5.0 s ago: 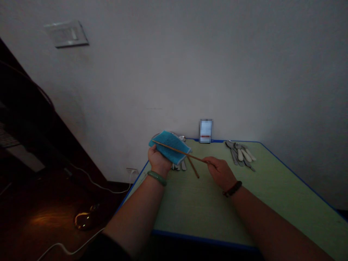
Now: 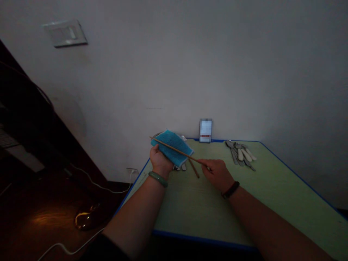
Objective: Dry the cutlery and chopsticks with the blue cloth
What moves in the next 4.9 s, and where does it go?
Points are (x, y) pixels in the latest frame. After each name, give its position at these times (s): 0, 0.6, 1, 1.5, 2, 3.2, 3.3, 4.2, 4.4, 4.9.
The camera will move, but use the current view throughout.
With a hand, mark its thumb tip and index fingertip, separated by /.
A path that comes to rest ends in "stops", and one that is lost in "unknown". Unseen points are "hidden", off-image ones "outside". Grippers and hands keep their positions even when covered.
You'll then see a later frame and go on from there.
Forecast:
blue cloth: (173, 148) (173, 147) (173, 148) (173, 148) (173, 148) (180, 151) (180, 151) (182, 152) stops
left hand: (160, 143)/(169, 135) (160, 142)/(169, 135) (160, 143)/(169, 135) (159, 143)/(168, 135) (159, 143)/(169, 135) (167, 144)/(177, 137) (168, 145)/(177, 137) (171, 145)/(181, 139) stops
right hand: (203, 165)/(196, 162) (203, 165)/(196, 162) (203, 165)/(197, 162) (203, 166)/(196, 163) (203, 168)/(195, 165) (199, 169)/(192, 166) stops

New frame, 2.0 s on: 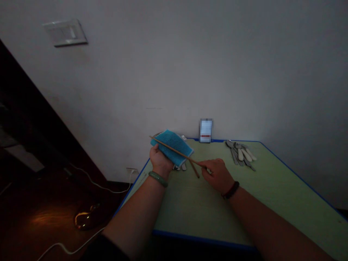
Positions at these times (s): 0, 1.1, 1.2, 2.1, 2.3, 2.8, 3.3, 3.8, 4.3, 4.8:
blue cloth: (173, 148) (180, 151) stops
left hand: (159, 142)/(169, 135) (167, 144)/(177, 137) (168, 144)/(177, 137) (171, 145)/(181, 139) stops
right hand: (203, 168)/(195, 165) (199, 169)/(192, 166) (199, 169)/(192, 166) (197, 170)/(191, 165) stops

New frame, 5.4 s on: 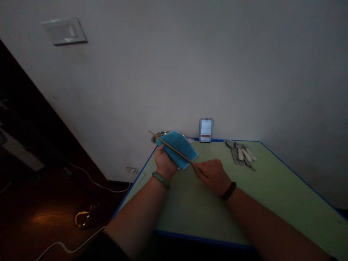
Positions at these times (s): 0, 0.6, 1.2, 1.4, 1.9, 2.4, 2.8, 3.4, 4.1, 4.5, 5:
left hand: (165, 143)/(175, 137) (162, 143)/(172, 136) (160, 142)/(169, 135) stops
right hand: (198, 170)/(191, 166) (201, 168)/(194, 163) (204, 166)/(197, 163) (204, 165)/(198, 163) (206, 163)/(201, 161) (206, 163)/(201, 162) (206, 163)/(200, 162) (204, 164)/(198, 162) (204, 166)/(197, 162) (205, 165)/(198, 161) (205, 164)/(199, 162)

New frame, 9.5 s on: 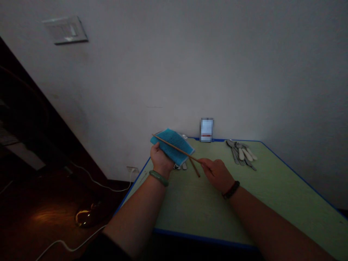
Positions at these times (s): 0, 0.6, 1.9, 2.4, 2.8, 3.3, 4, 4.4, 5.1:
blue cloth: (173, 147) (174, 148) (170, 145) (169, 145) (169, 145) (170, 145) (176, 148) (178, 149) (180, 151)
left hand: (160, 141)/(169, 133) (161, 141)/(169, 134) (156, 140)/(166, 132) (155, 140)/(164, 132) (155, 141)/(163, 133) (156, 140)/(165, 132) (163, 142)/(173, 134) (165, 142)/(174, 136) (168, 143)/(178, 137)
right hand: (202, 164)/(196, 162) (200, 166)/(195, 162) (206, 163)/(200, 161) (205, 165)/(198, 162) (209, 162)/(203, 159) (205, 164)/(199, 164) (202, 165)/(197, 164) (200, 167)/(195, 165) (198, 167)/(193, 165)

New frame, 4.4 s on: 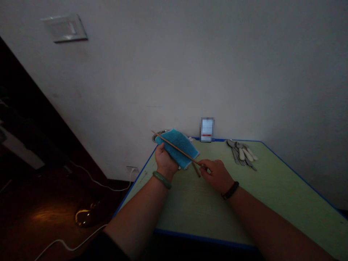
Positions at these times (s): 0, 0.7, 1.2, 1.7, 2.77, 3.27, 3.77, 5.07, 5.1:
left hand: (166, 142)/(175, 135) (169, 143)/(179, 136) (165, 142)/(175, 136) (161, 142)/(170, 135) stops
right hand: (200, 167)/(196, 165) (199, 168)/(194, 165) (200, 167)/(194, 164) (203, 167)/(194, 163) (205, 166)/(200, 164) (205, 166)/(198, 162) (208, 163)/(201, 163) (205, 164)/(201, 162) (205, 164)/(201, 163)

